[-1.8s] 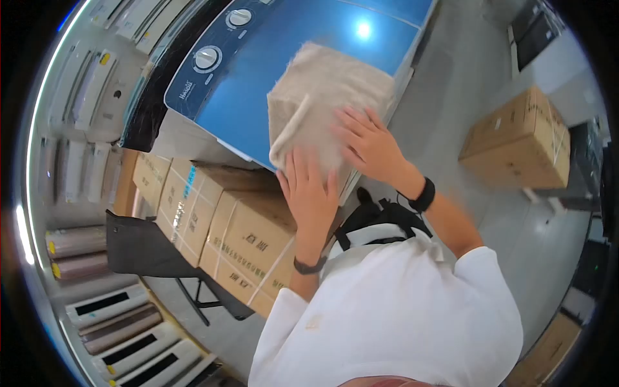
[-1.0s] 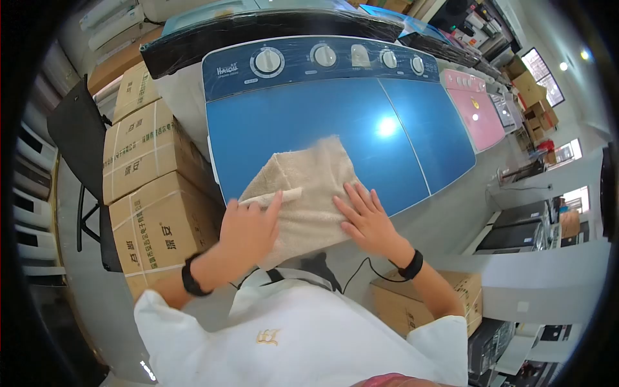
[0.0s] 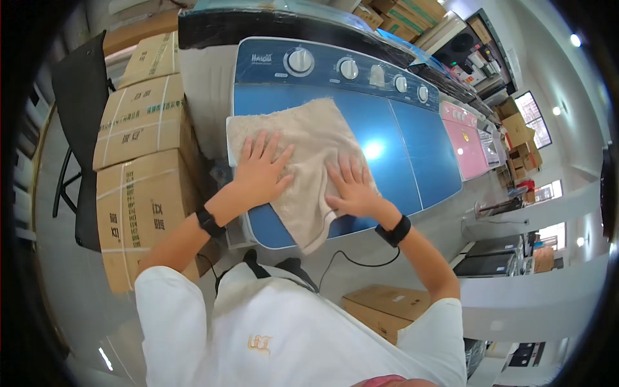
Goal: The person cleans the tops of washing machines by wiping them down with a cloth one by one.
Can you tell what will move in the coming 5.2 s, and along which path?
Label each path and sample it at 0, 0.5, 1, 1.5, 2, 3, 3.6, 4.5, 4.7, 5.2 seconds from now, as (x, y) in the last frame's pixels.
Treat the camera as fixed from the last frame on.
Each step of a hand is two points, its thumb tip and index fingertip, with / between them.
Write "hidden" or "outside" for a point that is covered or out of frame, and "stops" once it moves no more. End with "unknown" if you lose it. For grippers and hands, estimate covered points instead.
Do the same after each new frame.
beige cloth: (306, 164) (298, 146) (305, 183) (337, 199) (377, 194) (415, 179) (424, 179) (433, 168) (434, 167) (430, 137)
left hand: (287, 178)/(292, 146) (274, 149)/(285, 123) (272, 190)/(286, 157) (311, 232)/(320, 201) (368, 231)/(373, 198) (421, 217)/(430, 192) (428, 221)/(433, 195) (428, 182)/(426, 155) (428, 183)/(426, 154) (433, 152)/(424, 126)
right hand: (326, 199)/(327, 165) (322, 173)/(322, 145) (324, 210)/(322, 181) (355, 201)/(362, 181) (391, 195)/(399, 177) (426, 183)/(429, 170) (439, 194)/(441, 180) (444, 169)/(443, 154) (445, 173)/(444, 158) (437, 130)/(433, 119)

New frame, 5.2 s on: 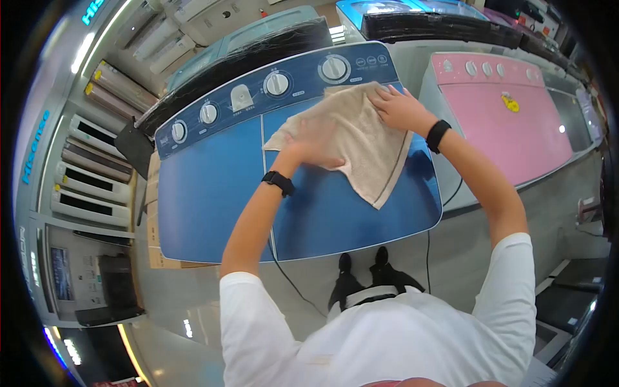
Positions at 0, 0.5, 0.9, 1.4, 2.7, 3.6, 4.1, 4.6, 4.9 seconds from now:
beige cloth: (353, 135) (373, 171) (389, 185) (408, 189) (515, 167) (541, 157) (554, 147) (561, 139) (575, 138)
left hand: (343, 166)/(333, 124) (350, 205)/(345, 159) (392, 244)/(394, 203) (413, 240)/(416, 217) (505, 199)/(507, 172) (544, 194)/(542, 170) (557, 180)/(555, 157) (565, 169)/(563, 147) (578, 162)/(575, 144)
right hand: (381, 115)/(370, 100) (409, 158)/(398, 138) (423, 215)/(418, 194) (431, 211)/(432, 202) (530, 174)/(529, 164) (548, 157)/(548, 148) (563, 150)/(562, 141) (568, 147)/(567, 140) (582, 147)/(581, 140)

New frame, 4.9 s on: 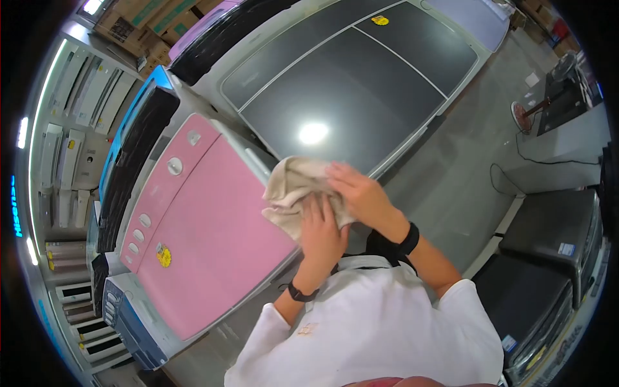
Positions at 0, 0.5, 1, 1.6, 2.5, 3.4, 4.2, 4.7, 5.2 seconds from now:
beige cloth: (306, 192) (353, 139) (380, 86) (387, 43) (402, 42) (318, 62) (277, 83) (283, 104) (258, 79)
left hand: (346, 225)/(324, 195) (376, 158)/(352, 145) (372, 90)/(359, 67) (385, 47)/(376, 29) (411, 56)/(394, 41) (307, 70)/(300, 63) (269, 90)/(255, 82) (286, 126)/(264, 115) (266, 79)/(248, 71)
right hand: (345, 190)/(332, 182) (391, 133)/(383, 121) (420, 70)/(412, 61) (405, 25)/(397, 18) (429, 40)/(422, 35) (345, 36)/(328, 28) (301, 69)/(283, 63) (306, 85)/(287, 88) (282, 62)/(265, 58)

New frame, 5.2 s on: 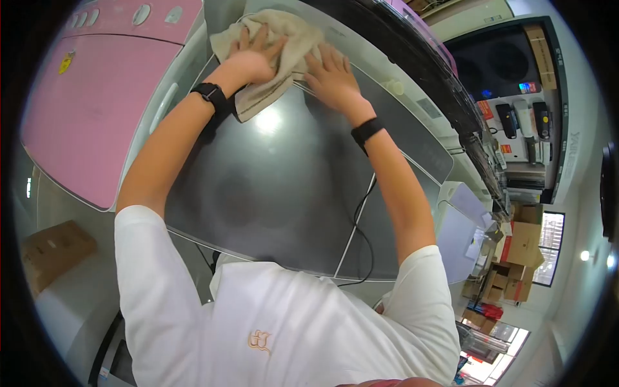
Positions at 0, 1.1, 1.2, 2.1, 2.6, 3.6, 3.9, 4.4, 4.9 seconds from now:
beige cloth: (273, 56) (302, 222) (321, 232) (412, 180) (400, 153) (423, 180) (405, 226) (412, 212) (396, 242)
left hand: (275, 66)/(283, 40) (294, 257)/(304, 227) (308, 267)/(320, 238) (404, 190)/(413, 169) (378, 146)/(379, 120) (406, 190)/(423, 176) (382, 244)/(399, 230) (399, 209)/(407, 190) (379, 249)/(389, 224)
right hand: (306, 77)/(308, 54) (318, 271)/(320, 257) (338, 276)/(342, 262) (422, 196)/(432, 183) (411, 176)/(414, 164) (420, 218)/(429, 201) (401, 273)/(408, 258) (404, 255)/(415, 241) (409, 258)/(412, 249)

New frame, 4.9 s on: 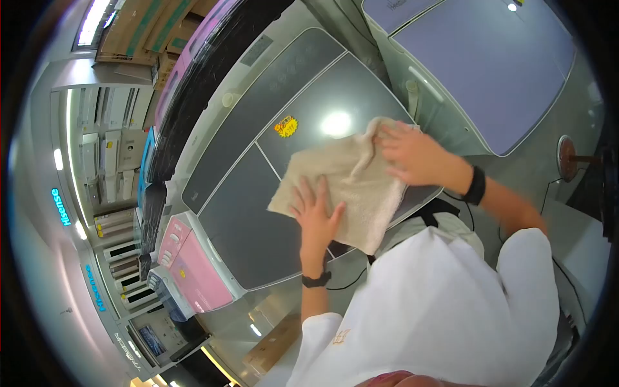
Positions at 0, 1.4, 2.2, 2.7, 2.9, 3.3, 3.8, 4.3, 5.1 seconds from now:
beige cloth: (346, 184) (501, 108) (459, 63) (466, 65) (453, 46) (451, 53) (481, 28) outside (514, 18)
left hand: (344, 205)/(324, 178) (510, 148)/(492, 120) (468, 100)/(449, 82) (473, 100)/(452, 72) (467, 86)/(447, 67) (473, 89)/(451, 63) (488, 68)/(465, 34) (469, 25)/(457, 5) (520, 49)/(500, 14)
right hand: (393, 173)/(386, 159) (526, 130)/(525, 123) (482, 93)/(472, 75) (491, 93)/(482, 73) (471, 65)/(467, 54) (476, 81)/(465, 69) (507, 41)/(501, 31) outside (539, 29)/(534, 25)

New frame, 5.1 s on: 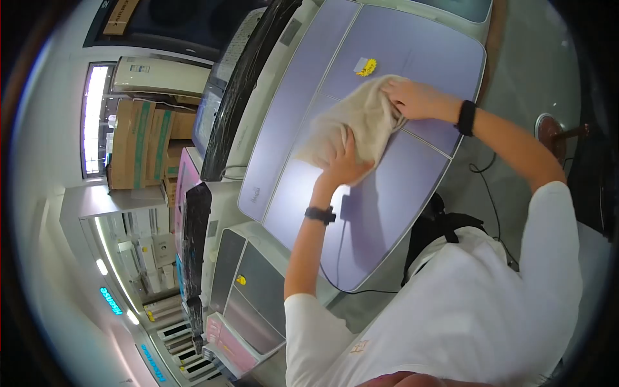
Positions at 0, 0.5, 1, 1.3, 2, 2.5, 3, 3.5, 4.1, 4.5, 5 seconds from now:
beige cloth: (356, 126) (391, 143) (408, 212) (402, 210) (387, 236) (382, 203) (401, 217) (385, 197) (377, 208) (379, 210) (418, 156)
left hand: (373, 164)/(345, 128) (396, 186)/(380, 146) (403, 257)/(405, 232) (382, 225)/(370, 206) (329, 260)/(319, 261) (387, 250)/(384, 237) (376, 260)/(375, 258) (377, 223)/(354, 208) (383, 236)/(353, 229) (400, 246)/(367, 241) (457, 184)/(427, 175)
right hand: (396, 108)/(391, 104) (427, 123)/(428, 118) (447, 206)/(447, 197) (420, 180)/(418, 169) (437, 192)/(428, 180) (421, 189)/(417, 178) (421, 194)/(419, 186) (404, 185)/(394, 162) (406, 187)/(394, 167) (407, 203)/(395, 184) (450, 162)/(442, 156)

